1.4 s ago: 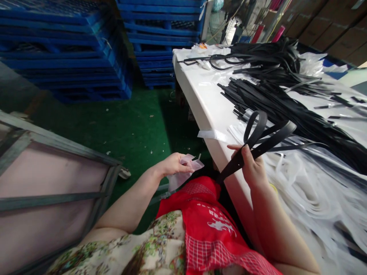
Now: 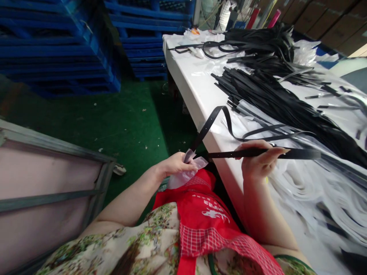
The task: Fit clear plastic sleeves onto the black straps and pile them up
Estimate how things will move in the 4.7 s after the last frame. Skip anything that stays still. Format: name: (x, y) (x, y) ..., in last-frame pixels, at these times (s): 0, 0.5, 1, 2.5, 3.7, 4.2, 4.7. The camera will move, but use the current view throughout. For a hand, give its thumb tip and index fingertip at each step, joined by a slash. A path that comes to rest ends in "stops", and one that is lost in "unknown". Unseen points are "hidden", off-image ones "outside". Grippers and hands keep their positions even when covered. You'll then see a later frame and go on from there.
pair of black straps: (255, 149) (255, 143) (248, 146) (275, 137) (286, 141) (281, 143) (255, 149)
clear plastic sleeves: (185, 174) (186, 177) (189, 183) hidden hidden hidden (230, 164)
left hand: (199, 170)/(195, 171) (202, 174)/(192, 172) (210, 180)/(202, 183) unknown
right hand: (283, 148)/(242, 149) (239, 145)/(219, 155) (218, 155)/(208, 164) (276, 125)/(256, 142) (265, 130)/(269, 136) (289, 119)/(289, 131) (296, 106)/(274, 120)

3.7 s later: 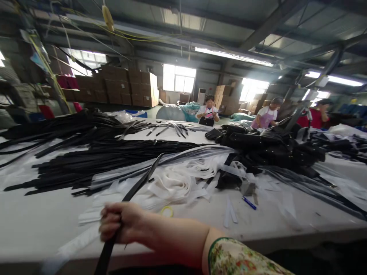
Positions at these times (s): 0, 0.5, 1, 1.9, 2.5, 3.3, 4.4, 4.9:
pair of black straps: (129, 198) (126, 203) (87, 260) outside hidden hidden (87, 241) (161, 205)
clear plastic sleeves: hidden hidden outside hidden hidden hidden (87, 241) (161, 205)
right hand: (102, 212)/(109, 215) (112, 186)/(118, 195) (82, 195)/(79, 217) outside/(6, 124) unknown

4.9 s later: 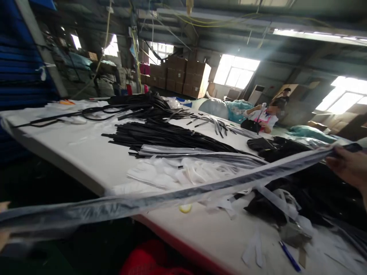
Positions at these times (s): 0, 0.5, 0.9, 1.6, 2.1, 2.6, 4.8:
pair of black straps: (183, 196) (206, 157) stops
clear plastic sleeves: (183, 196) (206, 157) stops
clear plastic sleeves: hidden hidden hidden (172, 180) (179, 193) (167, 201) (98, 215)
right hand: (335, 148)/(334, 145) (276, 166)/(278, 165) (253, 217)/(251, 216) unknown

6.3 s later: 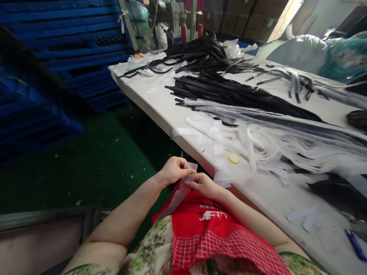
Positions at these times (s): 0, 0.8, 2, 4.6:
clear plastic sleeves: (181, 191) (180, 189) (178, 179) (145, 192)
left hand: (197, 171)/(188, 173) (191, 164)/(186, 164) (196, 160)/(190, 163) (165, 168)/(161, 170)
right hand: (185, 182)/(186, 190) (187, 179)/(189, 188) (208, 146)/(207, 143) (185, 178)/(183, 165)

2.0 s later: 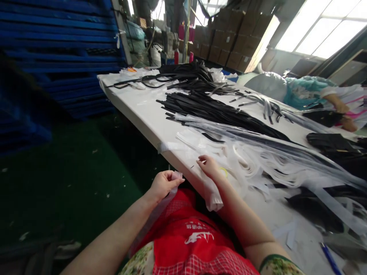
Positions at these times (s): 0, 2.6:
clear plastic sleeves: (166, 200) (126, 219)
left hand: (186, 179)/(179, 182) (152, 189)/(147, 190)
right hand: (197, 162)/(197, 159) (174, 199)/(171, 184)

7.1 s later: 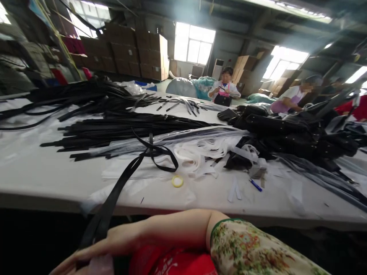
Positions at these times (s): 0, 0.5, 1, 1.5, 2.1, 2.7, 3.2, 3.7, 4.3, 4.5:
clear plastic sleeves: hidden hidden hidden outside outside outside (100, 267) (118, 237) outside outside
pair of black straps: hidden (139, 168) (131, 172) (138, 171) (132, 184) (136, 177) (133, 173) (140, 167) (136, 170) (136, 171)

